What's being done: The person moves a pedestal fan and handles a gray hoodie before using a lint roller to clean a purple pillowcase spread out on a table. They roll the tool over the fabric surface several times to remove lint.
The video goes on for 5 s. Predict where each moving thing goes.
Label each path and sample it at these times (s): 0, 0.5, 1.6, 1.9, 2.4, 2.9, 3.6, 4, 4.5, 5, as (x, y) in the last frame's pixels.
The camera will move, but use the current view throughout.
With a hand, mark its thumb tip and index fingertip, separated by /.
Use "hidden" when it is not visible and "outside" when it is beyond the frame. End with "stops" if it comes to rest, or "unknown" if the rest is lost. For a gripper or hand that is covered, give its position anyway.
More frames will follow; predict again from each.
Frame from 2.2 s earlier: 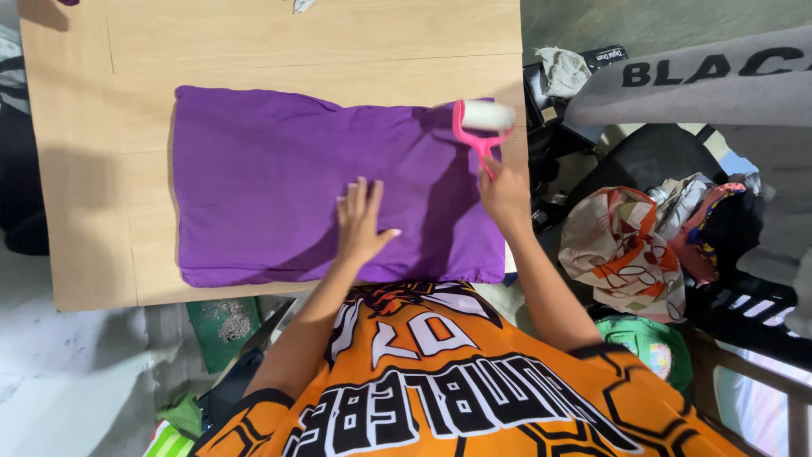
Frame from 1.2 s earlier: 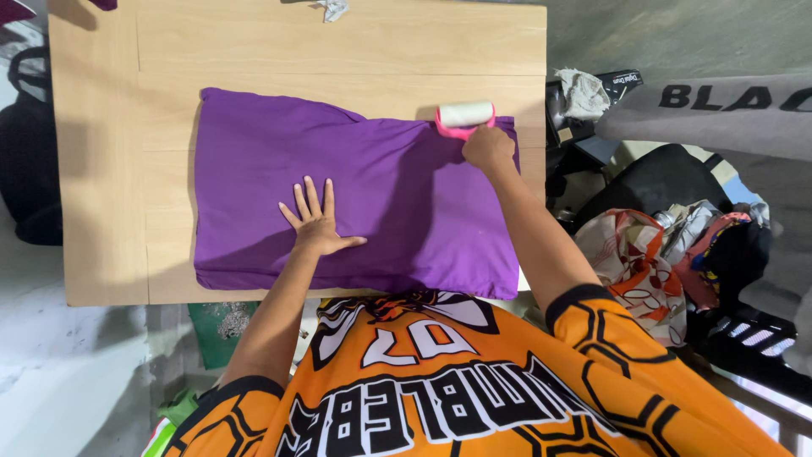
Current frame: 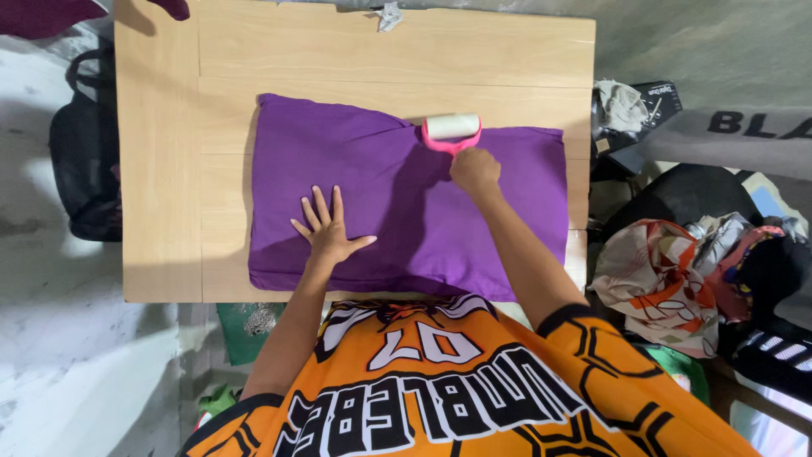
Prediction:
pink lint roller: (453, 133) (546, 179) (495, 147) (534, 248) (440, 183) (430, 192) (426, 244) (340, 243) (427, 235) (279, 240)
left hand: (376, 241)/(334, 188) (358, 243)/(312, 187) (360, 245)/(312, 192) (349, 256)/(319, 191) (340, 252)/(315, 190) (295, 251)/(266, 226) (301, 254)/(283, 224) (283, 250)/(276, 232) (289, 255)/(279, 241) (276, 240)/(272, 234)
right hand: (460, 155)/(465, 161) (571, 213)/(573, 204) (494, 194)/(499, 180) (557, 289)/(553, 277) (481, 191)/(488, 188) (451, 229)/(448, 216) (472, 251)/(467, 246) (379, 261)/(372, 253) (471, 253)/(458, 243) (322, 239)/(310, 233)

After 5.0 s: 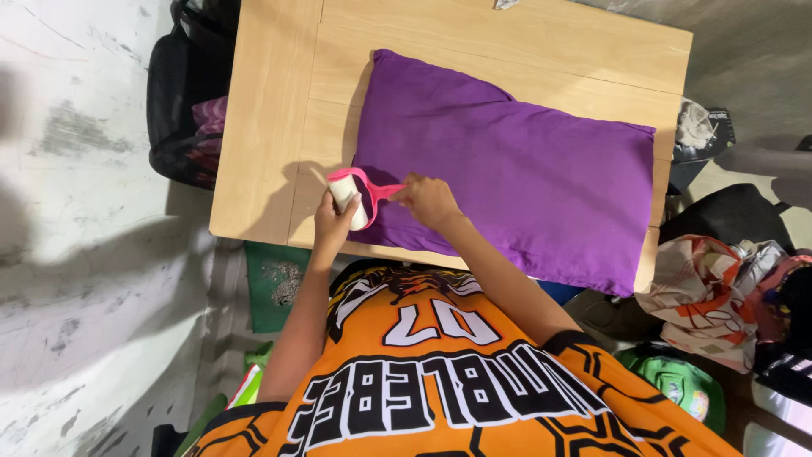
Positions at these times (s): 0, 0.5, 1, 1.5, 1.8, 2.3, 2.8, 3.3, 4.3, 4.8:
pink lint roller: (358, 197) (443, 219) (456, 226) (614, 233) (570, 212) (474, 186) (438, 178) (635, 210) (466, 153) (468, 150)
left hand: (356, 197)/(348, 190) (426, 209)/(445, 213) (448, 213)/(446, 203) (370, 185)/(363, 168) (377, 213)/(360, 169) (375, 210)/(357, 170) (365, 183)/(348, 169) (405, 193)/(375, 146) (386, 206)/(365, 140) (388, 167)/(376, 144)
right hand: (401, 204)/(391, 195) (483, 208)/(466, 214) (508, 221)/(497, 220) (666, 243)/(665, 246) (614, 214)/(616, 216) (513, 179)/(514, 180) (478, 175)/(479, 176) (681, 220)/(678, 226) (505, 148)/(506, 151) (507, 151)/(506, 154)

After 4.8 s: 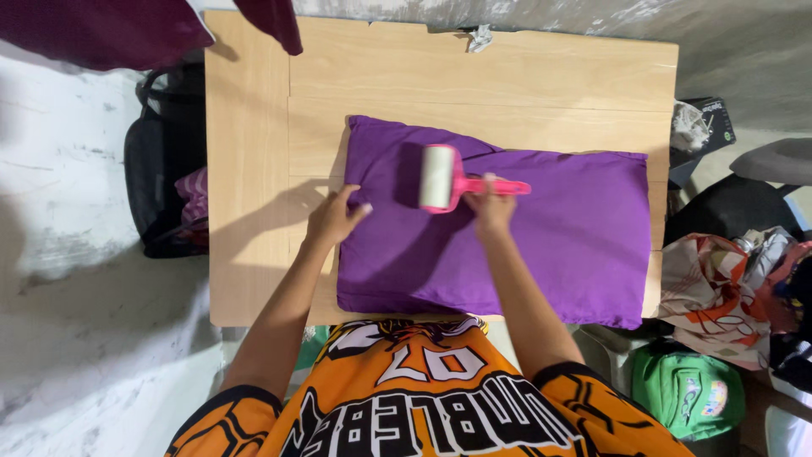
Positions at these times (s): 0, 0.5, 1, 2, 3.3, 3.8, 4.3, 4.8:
pink lint roller: (449, 180) (593, 236) (605, 223) (623, 263) (532, 172) (436, 145) (343, 144) (386, 185)
pillow in purple pillowcase: (492, 230) (500, 222) (507, 218) (505, 230) (460, 221) stops
left hand: (370, 210)/(355, 187) (379, 138)/(366, 114) (379, 136)/(365, 112) (349, 140)/(349, 140) (392, 245)/(355, 193) (393, 251)/(354, 188) (391, 251)/(356, 188) (358, 242)/(353, 238)
right hand: (488, 177)/(488, 179) (615, 197)/(615, 199) (622, 181)/(640, 182) (650, 217)/(650, 212) (572, 164)/(576, 168) (472, 134)/(478, 136) (373, 127)/(378, 130) (407, 210)/(413, 205)

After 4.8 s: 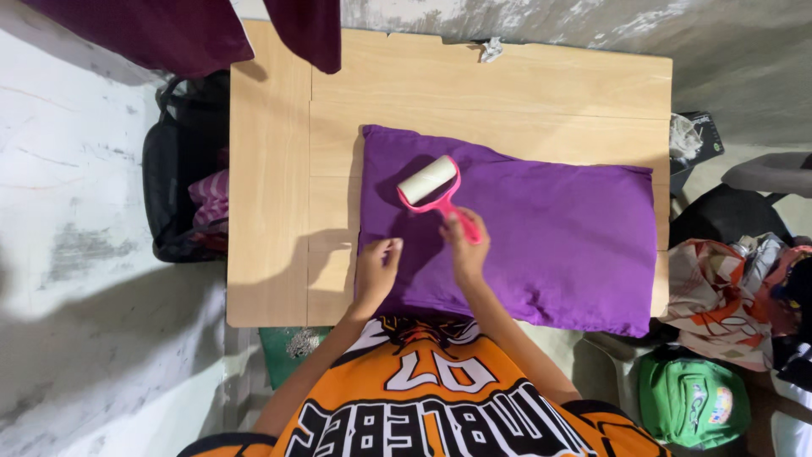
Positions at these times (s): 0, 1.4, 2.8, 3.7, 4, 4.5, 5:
pink lint roller: (433, 189) (364, 277) (403, 140) (370, 284) (390, 229) (386, 257) (385, 271)
left hand: (402, 246)/(395, 242) (362, 310)/(357, 302) (398, 167)/(388, 164) (361, 319)/(361, 308) (382, 267)/(382, 256) (373, 294)/(375, 277) (376, 302)/(375, 299)
right hand: (455, 215)/(459, 210) (420, 293)/(399, 270) (421, 305)/(409, 283) (424, 269)/(453, 216) (425, 273)/(452, 218) (435, 255)/(443, 221) (440, 265)/(466, 213)

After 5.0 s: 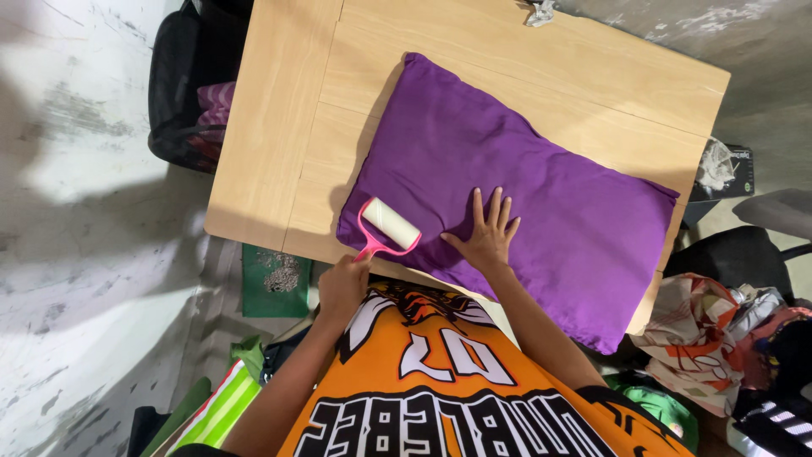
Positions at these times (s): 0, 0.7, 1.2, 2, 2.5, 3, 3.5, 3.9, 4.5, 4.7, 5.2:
pink lint roller: (386, 231) (408, 181) (462, 147) (443, 152) (487, 92) (458, 103) (481, 65) (455, 187) (406, 246) (409, 227) (403, 254)
left hand: (370, 260)/(369, 257) (392, 219)/(392, 217) (441, 173)/(440, 174) (432, 191)/(430, 174) (481, 119)/(478, 110) (444, 130)/(436, 120) (464, 104)/(467, 93) (441, 216)/(440, 211) (391, 278)/(396, 261) (397, 269)/(398, 248) (393, 291)/(393, 275)
right hand: (442, 237)/(481, 189) (435, 262)/(433, 228) (437, 268)/(434, 231) (429, 270)/(434, 235) (434, 269)/(449, 236) (433, 265)/(450, 234) (433, 265)/(447, 236) (491, 224)/(501, 195) (483, 217)/(492, 185) (478, 218)/(495, 184) (466, 224)/(502, 182)

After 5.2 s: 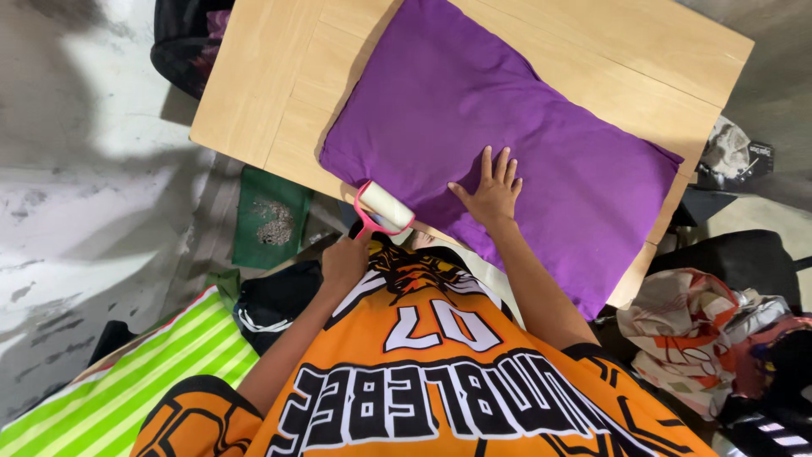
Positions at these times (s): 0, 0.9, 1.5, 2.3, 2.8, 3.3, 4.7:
pink lint roller: (381, 212) (365, 194) (362, 185) (365, 182) (378, 151) (394, 216) (444, 181)
left hand: (365, 248)/(368, 233) (351, 229)/(353, 218) (372, 218)/(369, 216) (374, 216)/(370, 210) (382, 189)/(381, 183) (390, 246)/(389, 246) (424, 213)/(422, 209)
right hand: (448, 188)/(490, 148) (449, 187)/(492, 149) (453, 189)/(496, 149) (453, 186)/(495, 148) (452, 185)/(494, 147) (452, 185)/(493, 147) (503, 217)/(550, 176)

